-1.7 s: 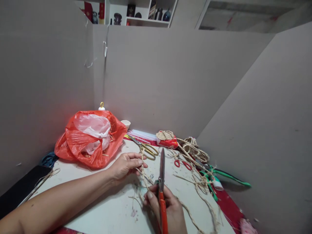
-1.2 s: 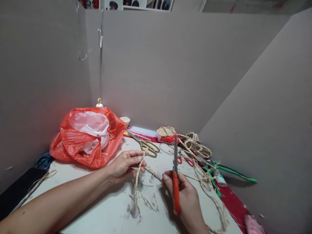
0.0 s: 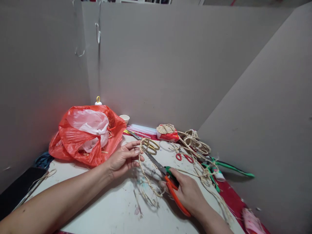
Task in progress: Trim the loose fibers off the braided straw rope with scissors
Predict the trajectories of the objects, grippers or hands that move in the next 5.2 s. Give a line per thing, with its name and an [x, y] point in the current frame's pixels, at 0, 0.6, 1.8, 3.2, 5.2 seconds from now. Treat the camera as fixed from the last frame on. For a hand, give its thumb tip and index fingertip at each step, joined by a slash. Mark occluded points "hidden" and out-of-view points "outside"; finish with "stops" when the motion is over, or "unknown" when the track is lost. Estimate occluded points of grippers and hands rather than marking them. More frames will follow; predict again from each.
left hand: [140, 152]/[142, 143] [141, 154]/[143, 147] [140, 154]/[141, 145] [142, 154]/[141, 151] [136, 150]/[135, 149]
right hand: [165, 182]/[168, 180] [165, 184]/[168, 182] [164, 183]/[167, 181] [161, 179]/[167, 175] [165, 185]/[165, 194]

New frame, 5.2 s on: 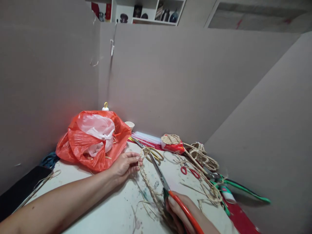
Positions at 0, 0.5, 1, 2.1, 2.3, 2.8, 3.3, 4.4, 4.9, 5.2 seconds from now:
large scissors with orange and green handles: [167, 189] [169, 190] [167, 194] [164, 192] [167, 191] [170, 185] [168, 184] [176, 180] [178, 180] [184, 181]
braided straw rope: [147, 182] [147, 179] [148, 182] [147, 183] [148, 181] [147, 183] [144, 185] [145, 182] [154, 178] [159, 190]
left hand: [140, 158]/[139, 156] [140, 159]/[139, 156] [142, 161]/[140, 158] [144, 164]/[142, 161] [142, 163]/[141, 160] [144, 159]/[145, 158] [147, 163]/[146, 160] [144, 161]/[145, 158] [151, 172]/[152, 168] [158, 194]/[155, 189]
right hand: [170, 199]/[169, 209] [170, 198]/[175, 215] [170, 205]/[172, 218] [162, 196]/[176, 222] [163, 196]/[177, 217] [166, 196]/[176, 207] [169, 197]/[175, 195] [174, 184]/[182, 196] [182, 184]/[180, 177] [168, 193]/[164, 175]

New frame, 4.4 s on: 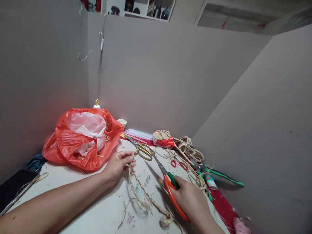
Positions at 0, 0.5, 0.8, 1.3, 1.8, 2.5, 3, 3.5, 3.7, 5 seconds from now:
large scissors with orange and green handles: [165, 174] [167, 174] [173, 175] [173, 175] [173, 175] [173, 175] [166, 179] [169, 176] [167, 178] [161, 180]
braided straw rope: [136, 178] [145, 174] [149, 185] [152, 181] [148, 189] [145, 191] [140, 190] [137, 187] [136, 188] [133, 193]
left hand: [135, 158]/[136, 155] [141, 168]/[143, 164] [148, 188]/[145, 184] [145, 170]/[149, 167] [147, 170]/[142, 175] [147, 172]/[143, 173] [143, 172]/[140, 169] [140, 167]/[137, 165] stops
right hand: [164, 178]/[171, 188] [170, 177]/[170, 171] [157, 186]/[154, 170] [155, 187]/[160, 205] [149, 201]/[154, 223] [166, 180]/[165, 185] [179, 193]/[181, 193] [169, 191]/[174, 187] [167, 194]/[171, 184] [164, 191]/[171, 188]

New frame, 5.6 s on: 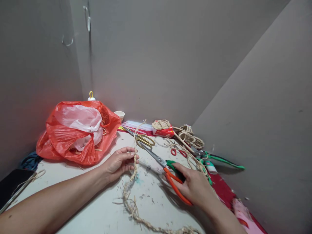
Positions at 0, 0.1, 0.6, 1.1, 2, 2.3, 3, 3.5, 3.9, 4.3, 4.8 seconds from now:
large scissors with orange and green handles: [164, 165] [164, 166] [164, 167] [162, 167] [161, 168] [160, 167] [170, 161] [198, 167] [196, 175] [214, 171] [273, 178]
braided straw rope: [131, 181] [130, 180] [129, 179] [128, 181] [125, 183] [125, 182] [125, 180] [150, 165] [155, 182] [160, 179] [169, 162]
left hand: [135, 155]/[135, 152] [135, 155]/[135, 151] [135, 154]/[135, 149] [135, 155]/[136, 149] [137, 156]/[134, 150] [136, 154]/[133, 148] [136, 156]/[135, 151] [146, 170]/[145, 169] [151, 185]/[152, 186] [156, 189]/[151, 186] [139, 153]/[134, 161]
right hand: [167, 175]/[168, 169] [165, 177]/[167, 172] [165, 177]/[168, 174] [164, 177]/[166, 171] [164, 177]/[171, 175] [164, 177]/[171, 177] [167, 171]/[171, 168] [170, 171]/[173, 169] [165, 174]/[170, 177] [178, 168]/[185, 171] [212, 162]/[225, 167]

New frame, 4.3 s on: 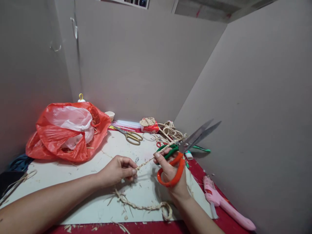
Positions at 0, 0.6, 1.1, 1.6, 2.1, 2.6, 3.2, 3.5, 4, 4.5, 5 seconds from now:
large scissors with orange and green handles: [181, 150] [217, 149] [189, 149] [192, 152] [191, 152] [155, 155] [151, 163] [151, 163] [151, 163] [150, 163] [160, 158]
braided straw rope: [144, 164] [150, 149] [145, 161] [146, 168] [146, 170] [120, 158] [121, 159] stops
left hand: [140, 171]/[137, 171] [126, 144]/[123, 152] [131, 157]/[136, 148] [141, 173]/[144, 179] [142, 178]/[144, 184] [125, 149]/[124, 151] [126, 149]/[126, 151] [127, 150]/[128, 155] [128, 152]/[127, 153] [127, 152]/[127, 151] [127, 151]/[128, 149]
right hand: [157, 152]/[163, 154] [182, 145]/[191, 148] [162, 153]/[169, 153] [163, 153]/[170, 154] [162, 155]/[169, 155] [148, 162]/[154, 164] [150, 170]/[156, 165] [150, 170]/[156, 167] [149, 171]/[157, 168] [149, 170]/[158, 168] [156, 165]/[160, 163]

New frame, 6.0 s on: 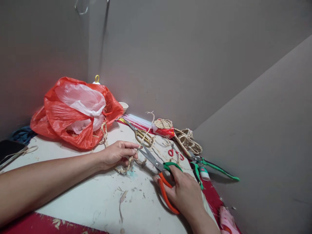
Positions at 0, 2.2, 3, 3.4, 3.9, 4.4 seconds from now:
large scissors with orange and green handles: [162, 170] [213, 177] [185, 172] [166, 170] [161, 171] [160, 172]
braided straw rope: [132, 159] [155, 176] [148, 159] [134, 158] stops
left hand: [139, 153]/[142, 149] [142, 179]/[148, 176] [148, 161]/[143, 161] [141, 149]/[138, 149] [141, 151]/[138, 153] [140, 151]/[137, 151]
right hand: [160, 178]/[167, 174] [180, 173]/[186, 172] [169, 173]/[172, 174] [162, 178]/[169, 177] [160, 178]/[170, 181] [158, 180]/[171, 184]

